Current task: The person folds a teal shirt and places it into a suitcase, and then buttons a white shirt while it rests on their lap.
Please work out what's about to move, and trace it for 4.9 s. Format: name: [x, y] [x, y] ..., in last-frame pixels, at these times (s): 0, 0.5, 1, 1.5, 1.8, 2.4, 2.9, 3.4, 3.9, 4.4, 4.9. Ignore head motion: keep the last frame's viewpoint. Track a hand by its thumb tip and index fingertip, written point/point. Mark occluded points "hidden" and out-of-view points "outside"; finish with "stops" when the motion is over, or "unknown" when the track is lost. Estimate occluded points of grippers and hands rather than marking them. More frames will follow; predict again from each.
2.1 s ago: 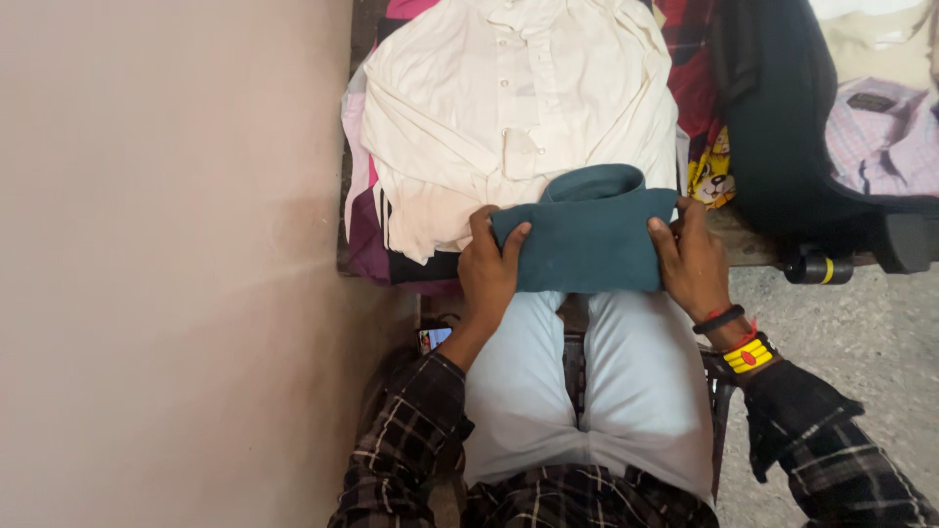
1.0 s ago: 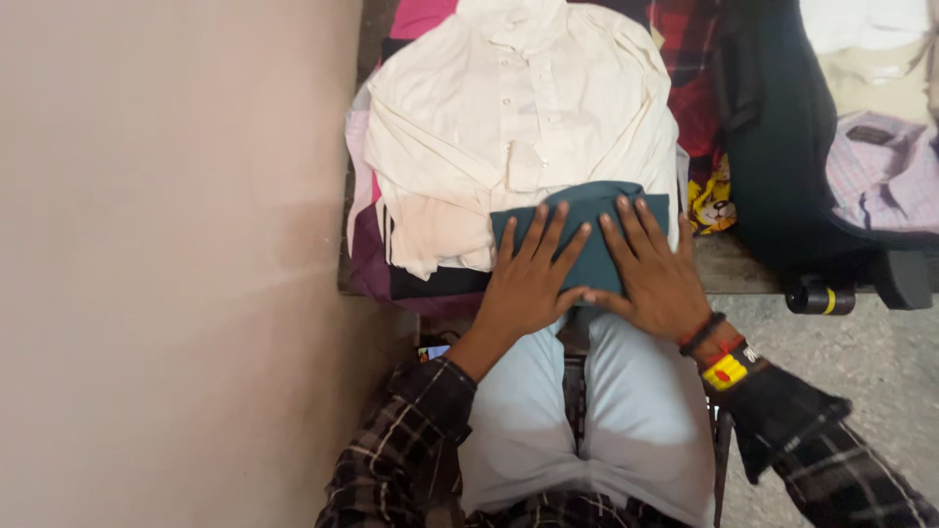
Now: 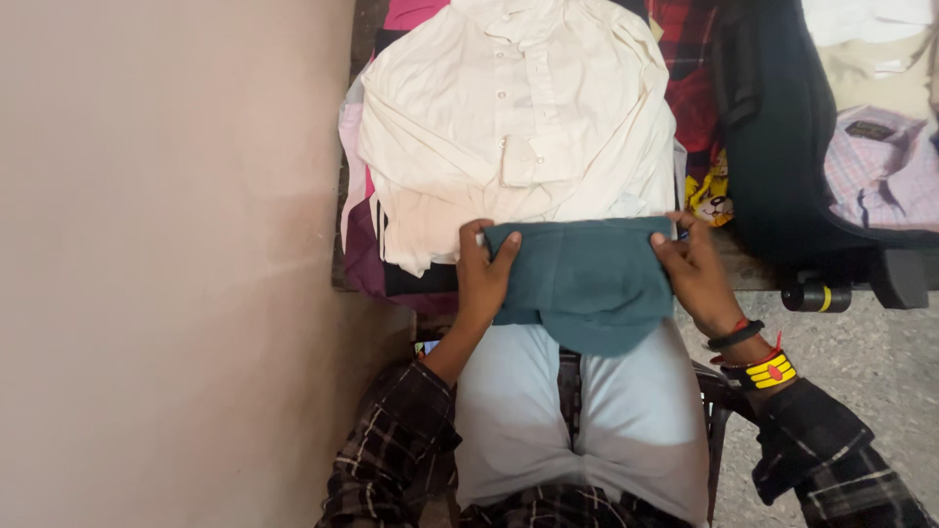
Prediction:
teal shirt: [581, 279] [584, 263] [599, 255] [598, 250] [587, 255] outside outside outside outside outside outside
left hand: [516, 237]/[490, 222] [509, 244]/[481, 224] [542, 271]/[492, 223] [541, 267]/[503, 224] [538, 265]/[509, 228] [743, 195]/[729, 134] outside/[903, 208] outside/[900, 219] outside [825, 5]/outside [818, 6]/outside
right hand: [655, 238]/[669, 214] [652, 245]/[682, 203] [672, 252]/[676, 213] [662, 258]/[674, 210] [649, 257]/[653, 226] outside outside outside outside outside outside

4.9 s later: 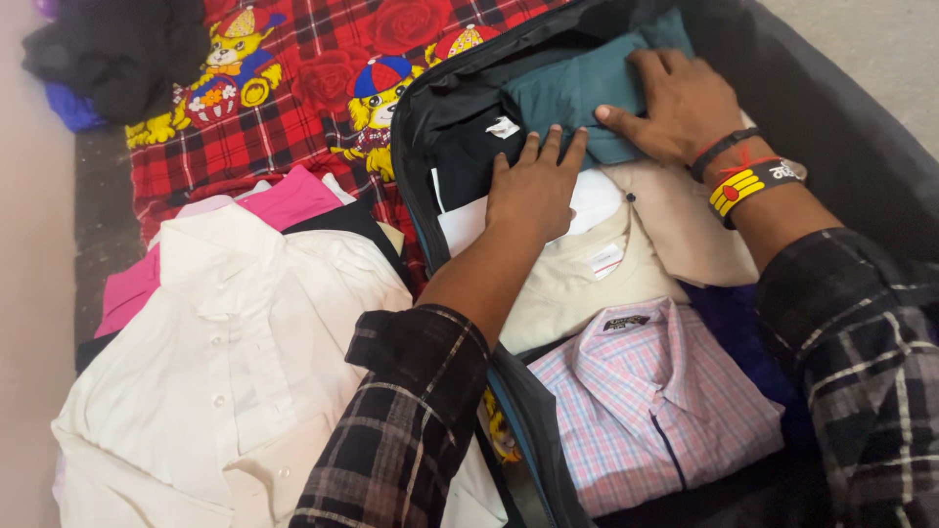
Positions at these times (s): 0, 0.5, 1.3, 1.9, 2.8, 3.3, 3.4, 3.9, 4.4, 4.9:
teal shirt: [599, 95] [595, 108] [590, 100] [594, 98] [596, 98] [598, 103] [595, 103] [592, 98] [585, 103] [580, 104]
left hand: [568, 218]/[579, 128] [564, 217]/[580, 136] [549, 214]/[580, 133] [560, 216]/[581, 129] [561, 183]/[585, 130] [565, 215]/[582, 139] [565, 213]/[582, 139] [561, 187]/[574, 145] [556, 207]/[570, 155] [555, 207]/[574, 151]
right hand: [603, 113]/[638, 57] [597, 123]/[634, 62] [600, 118]/[636, 61] [601, 113]/[630, 65] [601, 120]/[629, 70] [597, 121]/[637, 78] [598, 122]/[647, 86] [594, 119]/[638, 87] [614, 94]/[645, 62] [597, 115]/[623, 80]

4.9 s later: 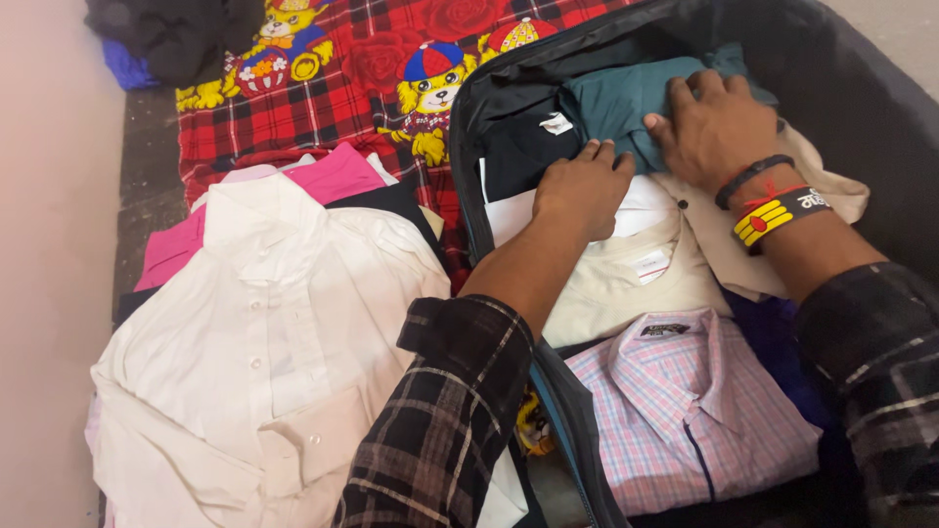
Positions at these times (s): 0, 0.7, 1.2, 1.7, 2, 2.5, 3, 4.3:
teal shirt: [646, 106] [658, 126] [676, 181] [676, 181] [676, 181] [676, 181] [676, 181] hidden
white button-up shirt: [271, 355] [271, 355] [271, 355] [271, 355] [322, 385] [323, 379] [322, 378] [355, 463]
left hand: [597, 208]/[622, 155] [615, 324]/[614, 269] outside outside outside outside outside outside
right hand: [651, 121]/[680, 90] [633, 222]/[649, 151] outside/[611, 477] outside outside outside outside outside

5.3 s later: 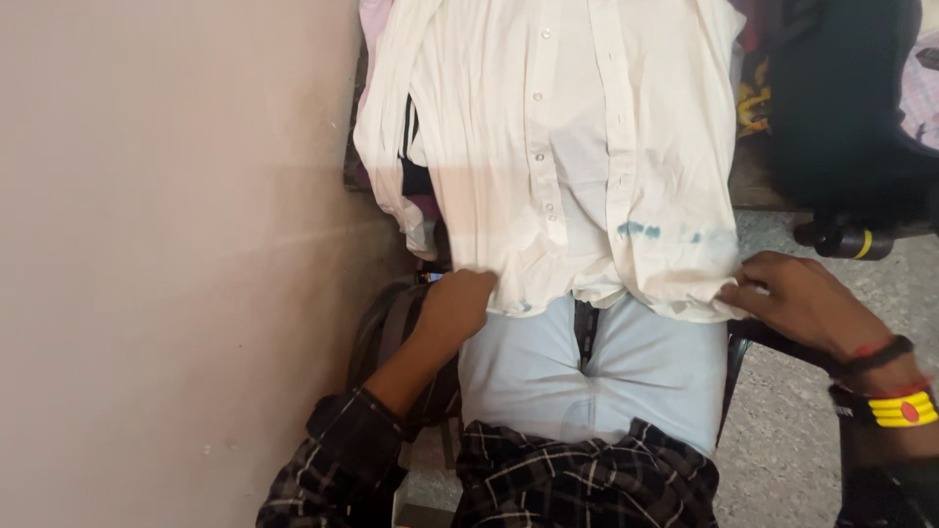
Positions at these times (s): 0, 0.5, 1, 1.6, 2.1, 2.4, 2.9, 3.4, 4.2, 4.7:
white button-up shirt: [565, 125] [588, 151] [588, 151] [586, 160] [588, 168] [592, 171] [591, 169] [595, 164] [591, 164] [597, 159]
left hand: [472, 300]/[483, 289] [542, 305]/[534, 287] [560, 327]/[565, 324] [577, 324]/[574, 313] [579, 338]/[576, 339] [576, 353]/[576, 332] [571, 341]/[569, 342] [576, 371]/[578, 369] [561, 253]/[561, 254] [605, 262]/[603, 269]
right hand: [728, 293]/[742, 291] [721, 289]/[717, 273] [651, 261]/[657, 249] [629, 258]/[626, 263] [632, 261]/[635, 248] [669, 308]/[658, 284] [655, 335]/[651, 297] [599, 255]/[630, 254] [630, 258]/[640, 258] [627, 273]/[629, 278]

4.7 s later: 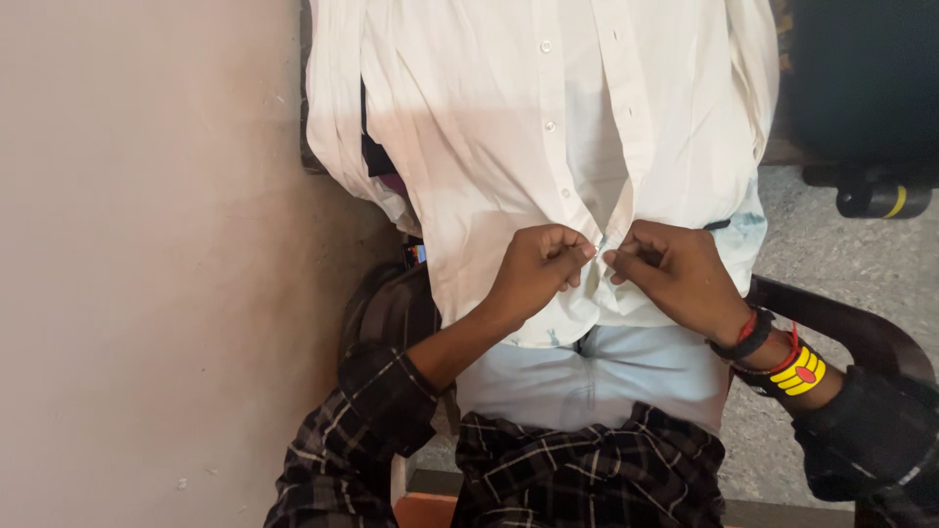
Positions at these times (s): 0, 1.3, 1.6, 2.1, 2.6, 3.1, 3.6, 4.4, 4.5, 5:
left hand: [589, 250]/[588, 257] [591, 254]/[594, 253] [592, 255]/[596, 257] [599, 252]/[603, 253] [593, 245]/[599, 253] [597, 249]/[598, 257] [606, 282]/[586, 285] [607, 257]/[600, 253] [602, 232]/[591, 228] [597, 225]/[587, 229]
right hand: [612, 262]/[615, 266] [612, 263]/[615, 246] [612, 264]/[617, 243] [605, 261]/[615, 240] [605, 259]/[611, 243] [608, 263]/[609, 251] [607, 238]/[637, 213] [610, 247]/[619, 232] [607, 250]/[616, 237] [623, 233]/[629, 232]

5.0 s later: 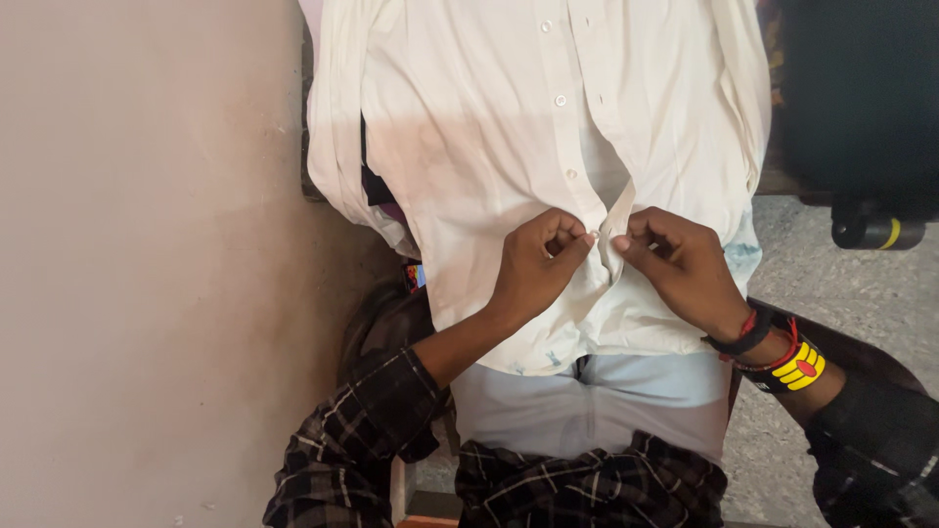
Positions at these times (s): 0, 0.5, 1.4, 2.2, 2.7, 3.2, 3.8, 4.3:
left hand: [592, 239]/[582, 242] [592, 245]/[585, 248] [602, 249]/[594, 251] [598, 247]/[588, 252] [508, 311]/[488, 280] [462, 382]/[459, 370] [557, 226]/[552, 221] [545, 223]/[548, 212]
right hand: [618, 246]/[623, 245] [615, 256]/[614, 244] [606, 257]/[619, 242] [616, 251]/[616, 241] [689, 262]/[687, 202] [729, 293]/[713, 286] [609, 230]/[586, 210] [610, 229]/[587, 207]

